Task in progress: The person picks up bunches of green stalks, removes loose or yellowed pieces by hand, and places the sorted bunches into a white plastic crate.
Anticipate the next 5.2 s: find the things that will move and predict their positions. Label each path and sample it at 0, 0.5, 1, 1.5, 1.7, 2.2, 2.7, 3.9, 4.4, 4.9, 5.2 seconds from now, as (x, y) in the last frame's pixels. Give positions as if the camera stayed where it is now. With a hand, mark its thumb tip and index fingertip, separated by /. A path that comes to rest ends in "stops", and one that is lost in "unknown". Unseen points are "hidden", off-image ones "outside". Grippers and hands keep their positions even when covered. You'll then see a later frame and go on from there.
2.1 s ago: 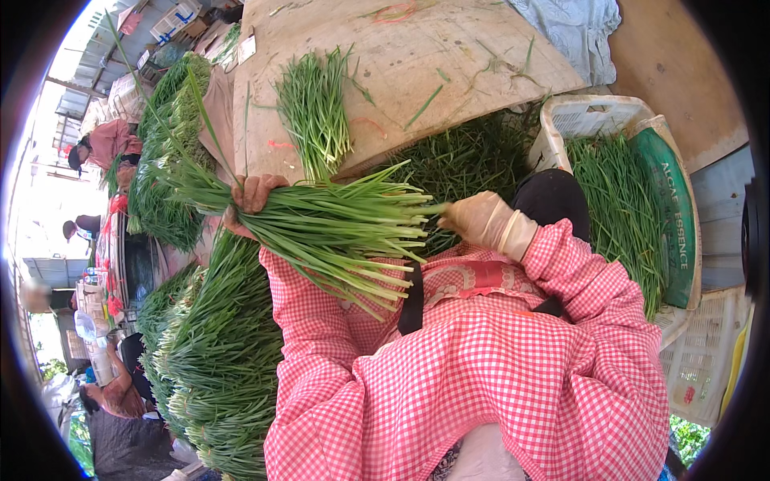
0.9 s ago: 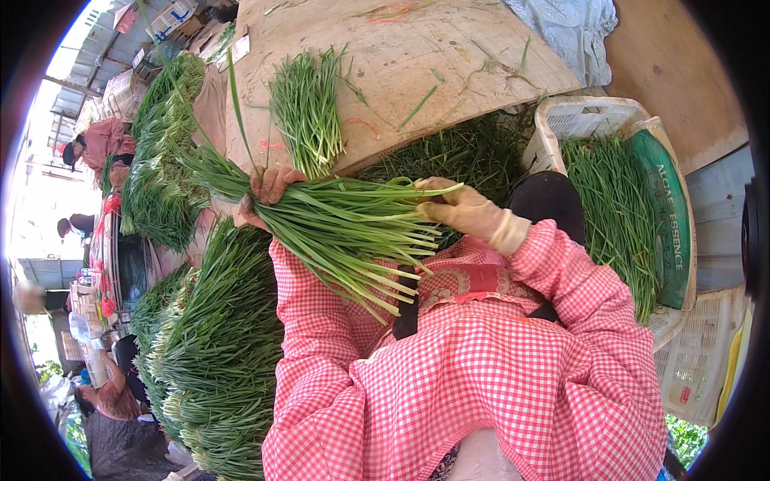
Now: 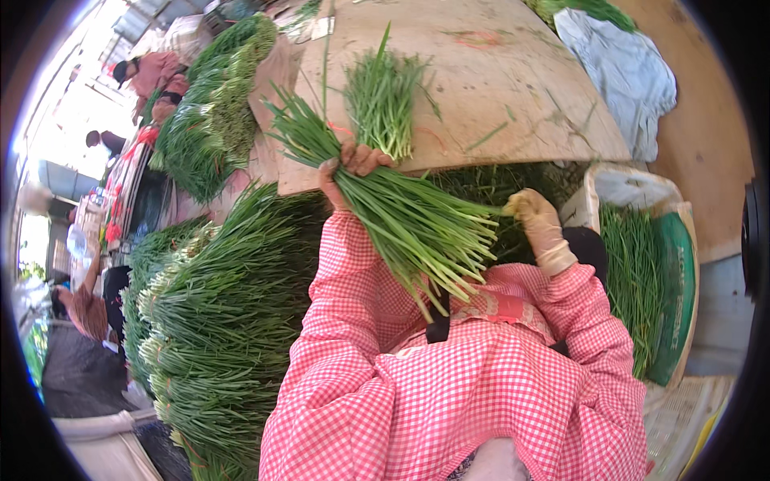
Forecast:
bunch of green stalks: (385, 207) (422, 156) (498, 166) (501, 164) (489, 170) (496, 175) (496, 170) (487, 172) (514, 153) (488, 168) (491, 167)
left hand: (331, 160)/(345, 161) (427, 139)/(431, 139) (503, 138)/(499, 131) (478, 205)/(499, 209) (485, 207)/(500, 209) (489, 220)/(497, 216) (487, 216)/(494, 213) (497, 223)/(504, 216) (501, 231)/(502, 216) (492, 205)/(504, 213) (483, 201)/(503, 210)
right hand: (519, 200)/(512, 207) (472, 241)/(489, 171) (491, 202)/(482, 184) (505, 148)/(492, 162) (519, 166)/(489, 175) (518, 211)/(508, 213) (509, 219)/(504, 222) (491, 240)/(511, 247) (481, 163)/(481, 157) (557, 112)/(554, 95) (506, 221)/(495, 204)

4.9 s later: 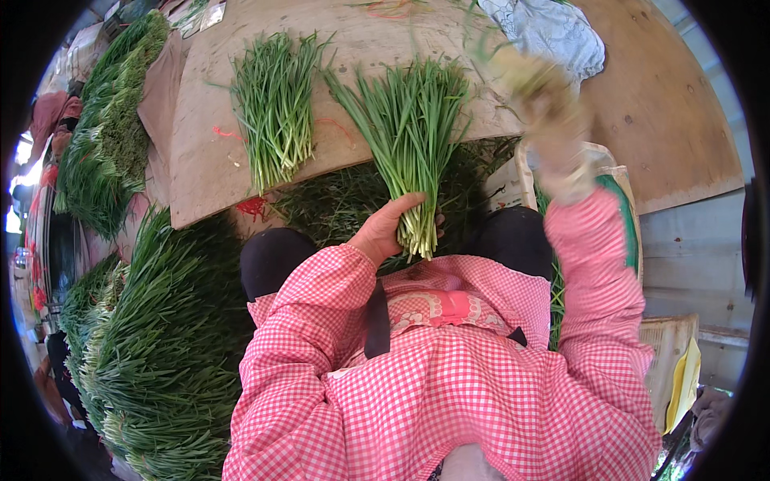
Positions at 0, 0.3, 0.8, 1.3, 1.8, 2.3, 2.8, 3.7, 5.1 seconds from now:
bunch of green stalks: (409, 150) (412, 149) (431, 162) (427, 156) (396, 141) (412, 152) (403, 142) (409, 129) (408, 144)
left hand: (418, 194)/(433, 199) (408, 190)/(430, 195) (423, 243)/(429, 227) (422, 236)/(430, 214) (418, 212)/(423, 197) (416, 211)/(431, 198) (403, 198)/(419, 185) (413, 212)/(422, 192) (418, 211)/(428, 196)
right hand: (510, 89)/(505, 69) (438, 212)/(425, 196) (470, 169)/(430, 134) (519, 105)/(506, 89) (496, 169)/(493, 169) (490, 137)/(467, 154) (402, 290)/(404, 286) (419, 259)/(426, 259) (420, 197)/(430, 202)

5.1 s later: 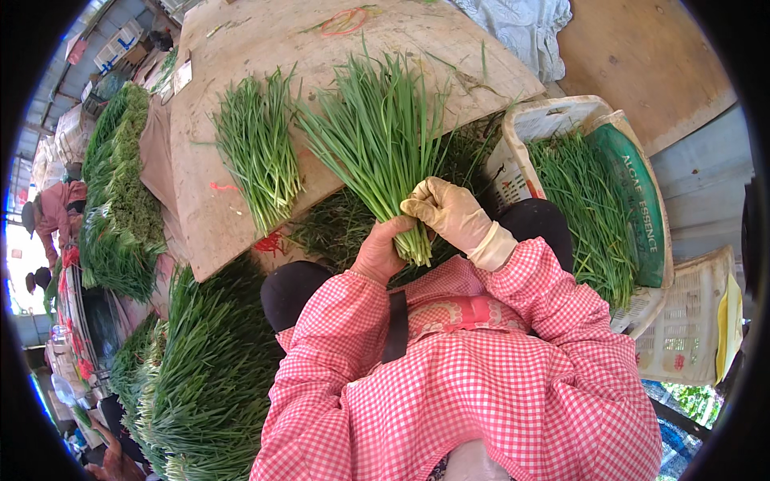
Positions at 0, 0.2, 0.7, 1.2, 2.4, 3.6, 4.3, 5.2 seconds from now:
bunch of green stalks: (384, 156) (387, 155) (382, 158) (374, 145) (412, 145) (443, 138) (420, 153) (431, 150)
left hand: (411, 219)/(419, 201) (416, 222)/(422, 201) (405, 214)/(417, 201) (410, 218)/(412, 197) (430, 248)/(434, 223) (401, 218)/(370, 171) (424, 224)/(370, 180) (383, 203)/(363, 180)
right hand: (407, 205)/(420, 207) (405, 206)/(420, 210) (434, 199)/(439, 206) (451, 231)/(442, 215) (452, 172)/(456, 163) (391, 201)/(384, 187) (407, 196)/(401, 196) (437, 171)/(405, 171)

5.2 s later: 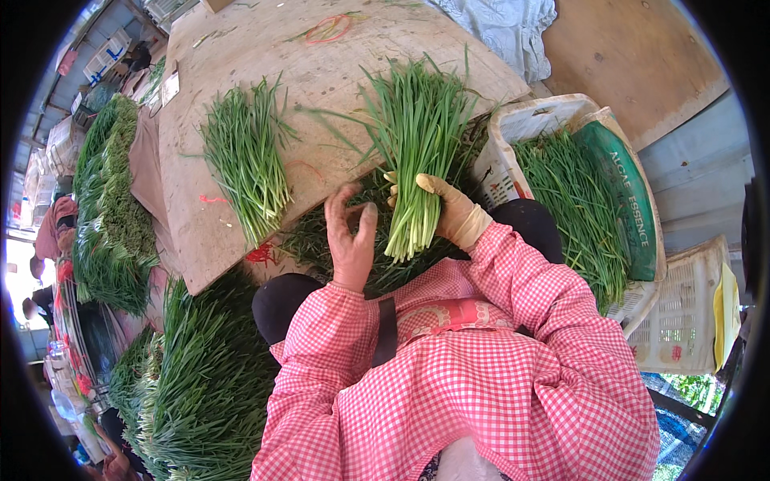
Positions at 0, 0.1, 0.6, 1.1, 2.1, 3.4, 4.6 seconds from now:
bunch of green stalks: (417, 156) (413, 159) (393, 167) (388, 170) (389, 169) (375, 162) (374, 163)
left hand: (371, 211)/(350, 188) (368, 207)/(373, 201) (392, 222)/(402, 212) (391, 227)/(406, 215) (418, 231)/(415, 213) (378, 211)/(401, 205) (381, 211)/(406, 207)
right hand: (424, 177)/(392, 178) (414, 185)/(390, 185) (401, 212)/(383, 200) (401, 204)/(385, 201) (395, 158)/(384, 116) (408, 198)/(401, 183) (409, 194)/(414, 198)

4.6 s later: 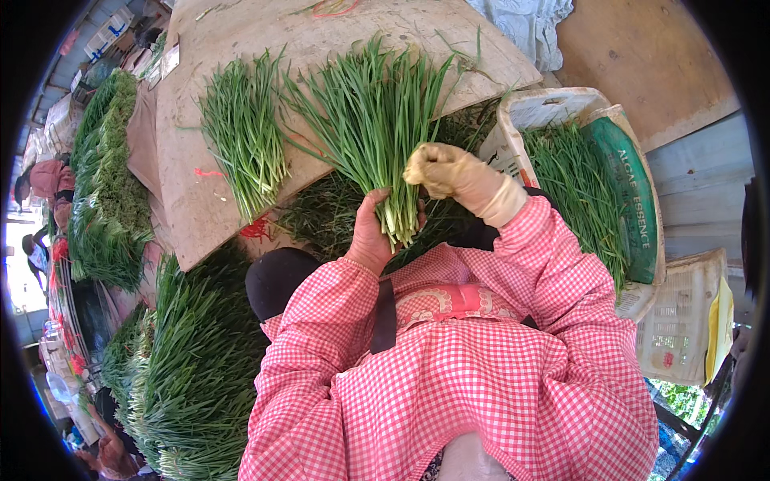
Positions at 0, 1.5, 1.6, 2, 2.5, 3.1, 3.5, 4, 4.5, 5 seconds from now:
right hand: (416, 172)/(420, 177) (418, 182)/(400, 174) (419, 182)/(400, 176) (434, 183)/(432, 154) (409, 210)/(401, 157) (443, 305)/(435, 297) (426, 212)/(419, 185) (432, 192)/(424, 182) (412, 189)/(411, 163) (441, 148)/(439, 157)

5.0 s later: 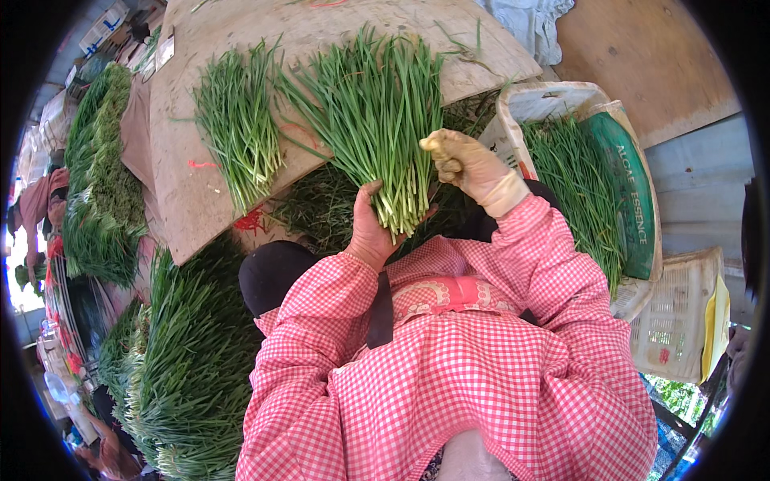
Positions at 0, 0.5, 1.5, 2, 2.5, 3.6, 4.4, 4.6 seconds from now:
bunch of green stalks: (380, 127) (378, 126) (375, 128) (375, 128) (398, 134) (405, 156) (390, 147) (383, 144)
left hand: (377, 179)/(410, 168) (377, 179)/(408, 168) (378, 179)/(405, 171) (394, 184)/(409, 181) (398, 238)/(401, 213) (378, 264)/(384, 230) (378, 256)/(381, 226) (378, 256)/(381, 225)
right hand: (437, 139)/(435, 148) (412, 172)/(411, 159) (417, 191)/(422, 177) (409, 216)/(412, 207) (441, 175)/(403, 142) (409, 133)/(422, 113) (446, 120)/(457, 89) (466, 120)/(473, 115)

